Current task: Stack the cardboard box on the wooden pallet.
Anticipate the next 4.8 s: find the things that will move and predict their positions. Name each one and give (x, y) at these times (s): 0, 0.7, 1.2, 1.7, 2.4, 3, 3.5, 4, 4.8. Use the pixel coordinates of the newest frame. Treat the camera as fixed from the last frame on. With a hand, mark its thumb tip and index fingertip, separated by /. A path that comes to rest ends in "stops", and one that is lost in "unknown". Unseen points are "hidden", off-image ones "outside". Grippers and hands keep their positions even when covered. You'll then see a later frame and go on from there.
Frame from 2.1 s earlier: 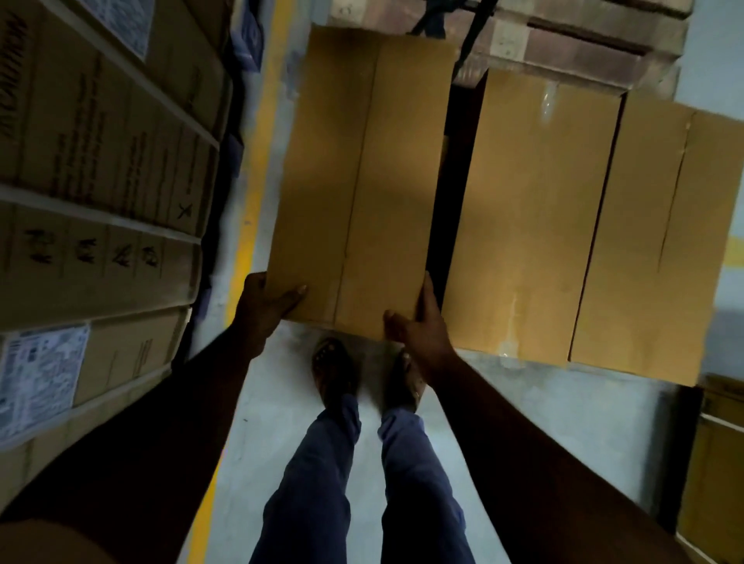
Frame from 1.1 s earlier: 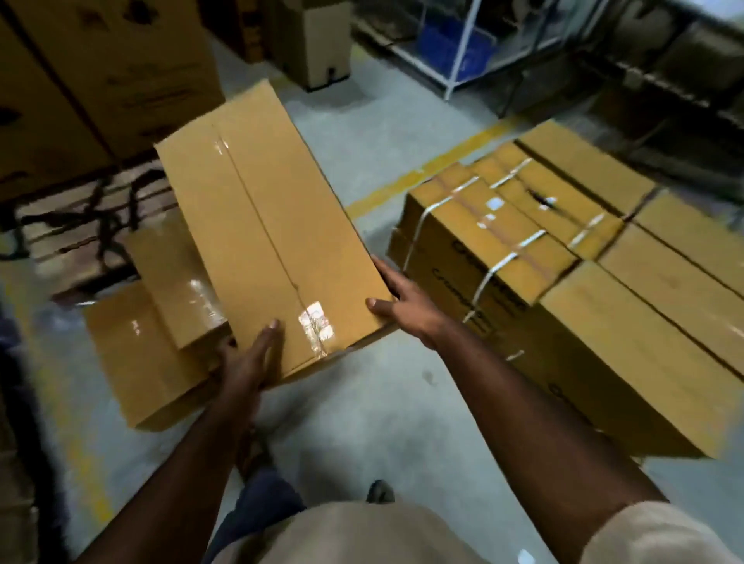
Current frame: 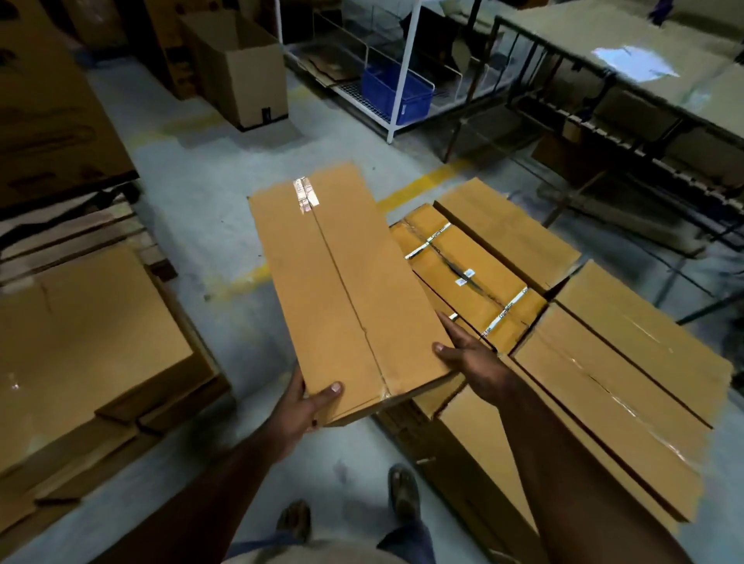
brown taped cardboard box: (346, 291) (413, 295) (407, 298) (411, 296) (401, 292) stops
brown taped cardboard box: (29, 372) (29, 372) (29, 372) (29, 372) (29, 372) (29, 372) (29, 372) (12, 370) outside
left hand: (343, 383)/(320, 357) (466, 356)/(426, 327) (470, 359)/(422, 332) (468, 360)/(423, 331) (368, 360)/(355, 353) outside outside (7, 438)/outside outside
right hand: (435, 349)/(434, 312) (503, 318)/(491, 299) (497, 303)/(488, 291) (499, 303)/(487, 287) (399, 329)/(384, 316) (108, 450)/(89, 446) (4, 418)/(1, 409) (52, 417)/(69, 399) outside/(32, 389)

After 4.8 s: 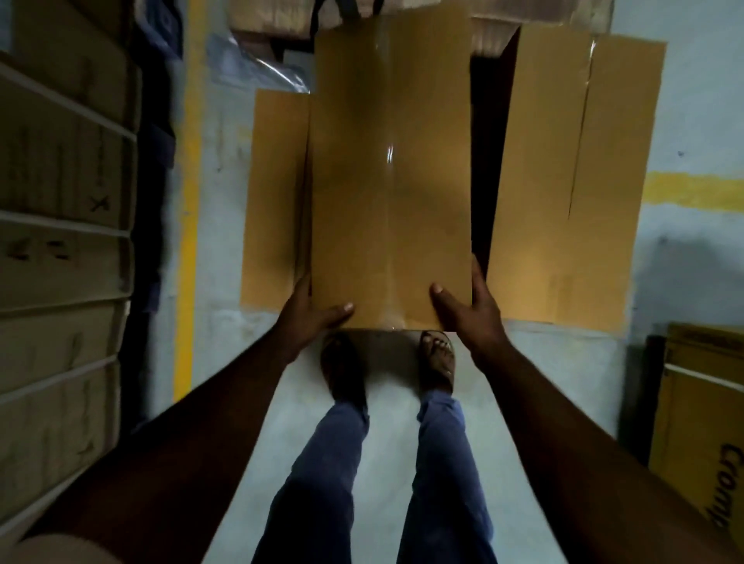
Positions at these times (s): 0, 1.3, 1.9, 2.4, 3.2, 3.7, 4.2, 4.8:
brown taped cardboard box: (392, 174) outside outside outside outside outside outside outside

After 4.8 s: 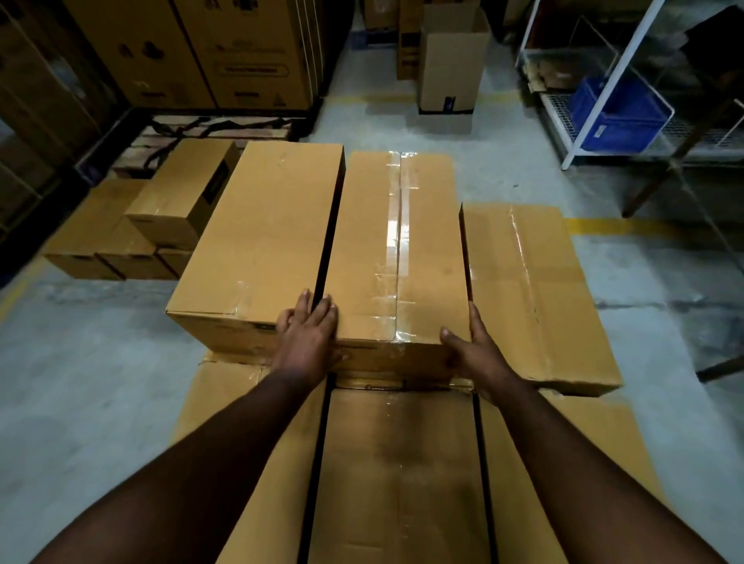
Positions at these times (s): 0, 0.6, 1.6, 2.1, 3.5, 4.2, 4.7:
brown taped cardboard box: (184, 188) (184, 188) (184, 188) (184, 188) (191, 178) (142, 159) outside
left hand: (346, 347)/(334, 300) (314, 405)/(308, 361) outside outside (148, 198)/(138, 202) (80, 165)/(91, 173) outside
right hand: (438, 329)/(468, 298) (407, 400)/(425, 350) outside outside (181, 200)/(200, 196) (118, 160)/(148, 169) outside

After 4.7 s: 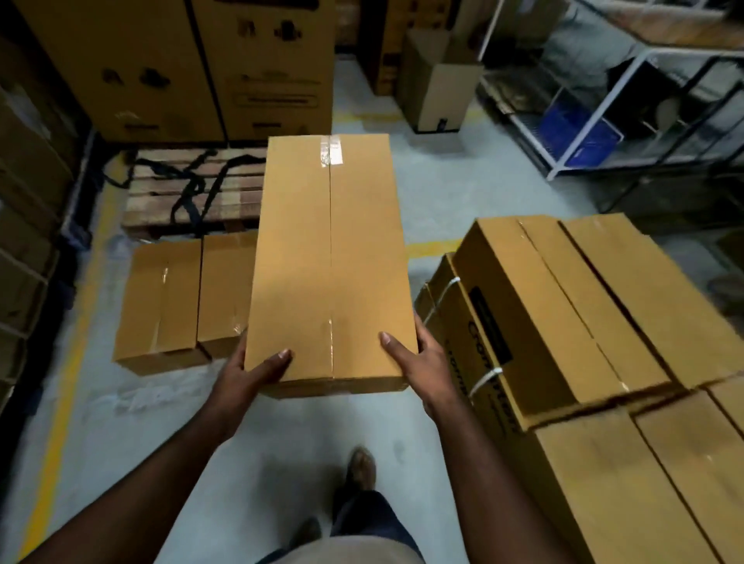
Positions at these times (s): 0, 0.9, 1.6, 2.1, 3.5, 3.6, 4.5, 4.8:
brown taped cardboard box: (331, 262) outside outside outside (715, 290) (710, 286) (695, 306) (695, 306)
left hand: (288, 358)/(269, 330) outside outside outside outside outside outside outside
right hand: (378, 336)/(407, 309) outside outside outside outside outside outside outside

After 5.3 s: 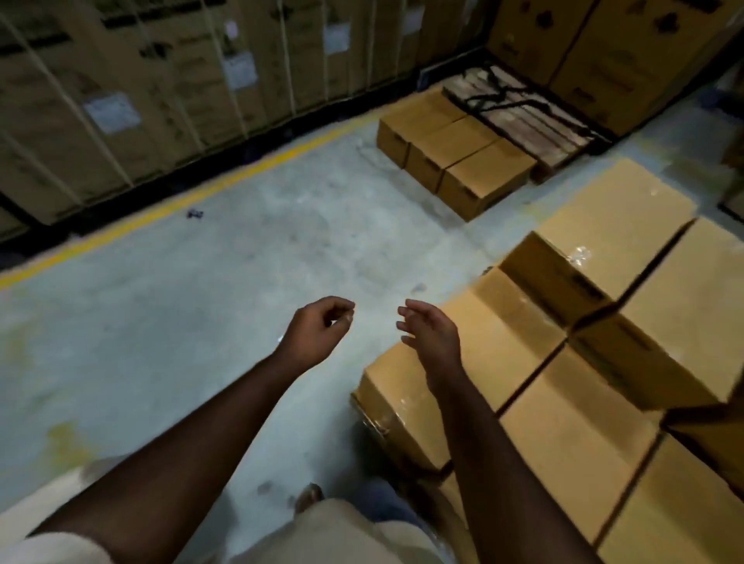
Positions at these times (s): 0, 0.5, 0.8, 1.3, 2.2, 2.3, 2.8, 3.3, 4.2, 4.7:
brown taped cardboard box: (416, 122) (416, 122) (416, 122) (416, 122) (430, 110) (426, 112) (420, 100) (399, 45) (359, 78) (323, 135)
left hand: (351, 318)/(356, 310) (293, 190)/(297, 182) (316, 116)/(319, 109) (345, 55)/(350, 56) (404, 121)/(398, 114) (403, 125)/(393, 117) (397, 102)/(384, 106) (380, 37)/(374, 47) (321, 63)/(327, 73) (279, 112)/(289, 119)
right hand: (408, 315)/(405, 307) (370, 195)/(371, 192) (375, 114)/(374, 114) (390, 59)/(390, 59) (413, 131)/(419, 136) (412, 132)/(417, 135) (406, 112)/(414, 124) (398, 44)/(402, 61) (335, 79)/(352, 95) (275, 145)/(300, 164)

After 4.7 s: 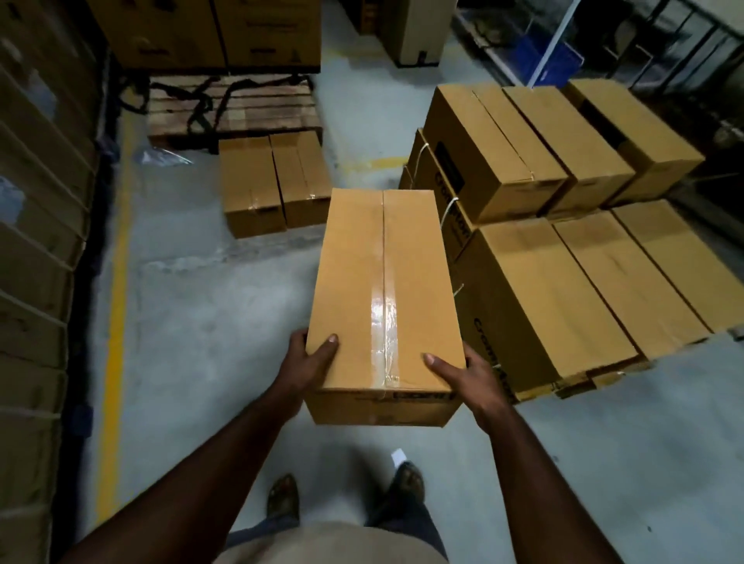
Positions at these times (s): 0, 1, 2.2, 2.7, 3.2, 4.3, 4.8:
brown taped cardboard box: (384, 297) (604, 282) (592, 266) (597, 261) (597, 261) hidden hidden
left hand: (335, 333)/(314, 327) (634, 334)/(575, 316) (632, 313)/(587, 309) (590, 310)/(571, 304) (423, 340)/(419, 338) (222, 136)/(224, 136) (227, 180)/(225, 185)
right hand: (427, 358)/(440, 339) (684, 332)/(669, 315) (673, 305)/(665, 291) (645, 288)/(635, 268) (471, 299)/(460, 285) (259, 129)/(254, 126) (255, 183)/(262, 188)

